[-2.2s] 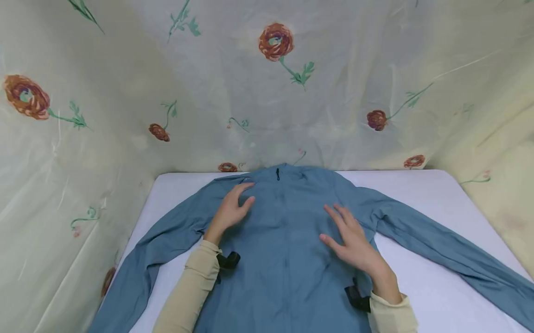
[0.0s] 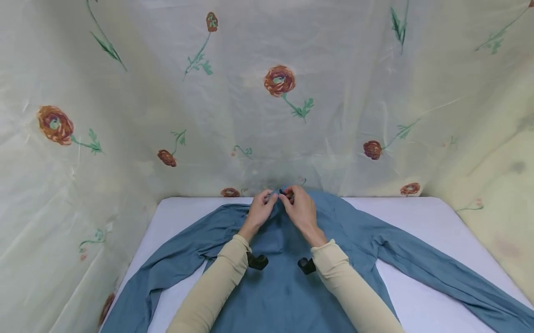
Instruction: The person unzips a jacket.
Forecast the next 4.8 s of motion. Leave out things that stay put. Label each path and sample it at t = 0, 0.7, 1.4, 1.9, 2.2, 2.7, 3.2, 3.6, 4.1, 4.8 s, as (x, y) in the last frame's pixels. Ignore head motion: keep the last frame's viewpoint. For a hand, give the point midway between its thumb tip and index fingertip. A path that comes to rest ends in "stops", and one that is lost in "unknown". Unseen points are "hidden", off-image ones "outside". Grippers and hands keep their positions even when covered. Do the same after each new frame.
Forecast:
left hand: (288, 193) (284, 196) (278, 194) (284, 193) (286, 192) (284, 189) (281, 188) (279, 186) (276, 184) (272, 183)
right hand: (292, 192) (289, 196) (286, 197) (286, 202) (286, 204) (287, 205) (286, 207) (286, 209) (285, 212) (287, 215)

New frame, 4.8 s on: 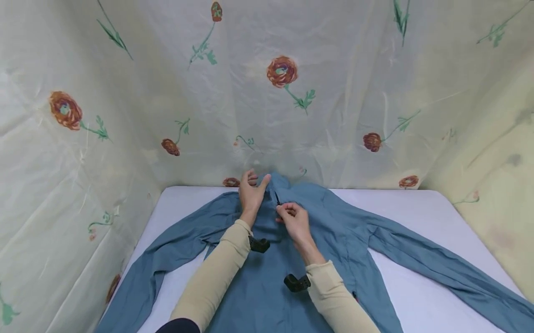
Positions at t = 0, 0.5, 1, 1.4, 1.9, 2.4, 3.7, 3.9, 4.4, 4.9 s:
left hand: (274, 174) (285, 192) (285, 189) (283, 189) (280, 187) (279, 187) (277, 203) (284, 202) (283, 197) (282, 195)
right hand: (288, 205) (284, 204) (285, 205) (285, 207) (283, 214) (281, 215) (282, 217) stops

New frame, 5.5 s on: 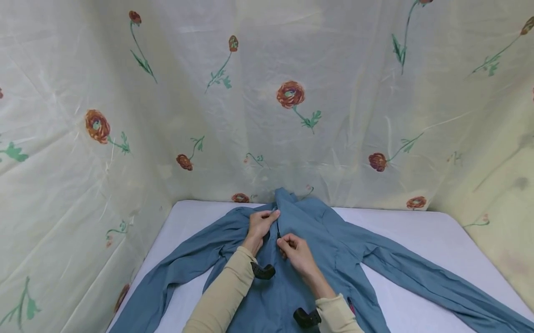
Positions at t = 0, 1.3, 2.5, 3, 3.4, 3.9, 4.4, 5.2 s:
left hand: (288, 209) (287, 209) (281, 206) (287, 236) (290, 230) (289, 228) (287, 227) (285, 222)
right hand: (287, 237) (287, 247) (289, 255) (287, 253) (288, 254) (289, 258) (288, 263) (287, 272)

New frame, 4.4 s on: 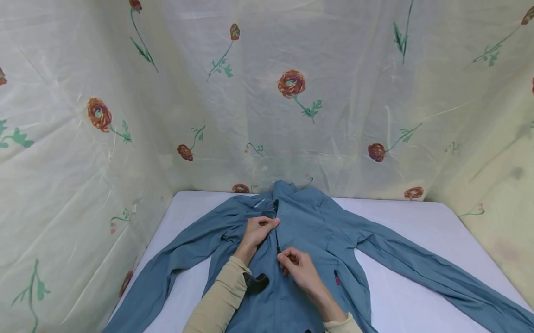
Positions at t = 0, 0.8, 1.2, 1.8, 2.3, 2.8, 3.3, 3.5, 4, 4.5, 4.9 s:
left hand: (287, 217) (285, 213) (284, 211) (285, 208) (279, 210) (291, 234) (290, 230) (289, 230) (288, 229) stops
right hand: (288, 252) (287, 259) (286, 260) (286, 262) (287, 257) (286, 256) (286, 258) (285, 260) (285, 265) (285, 271) (285, 273)

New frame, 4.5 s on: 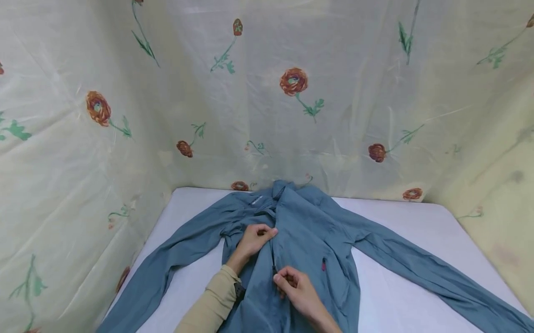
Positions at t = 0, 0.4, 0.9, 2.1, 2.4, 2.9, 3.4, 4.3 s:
left hand: (285, 228) (284, 227) (283, 227) (284, 235) (283, 232) (281, 230) (279, 226) (284, 258)

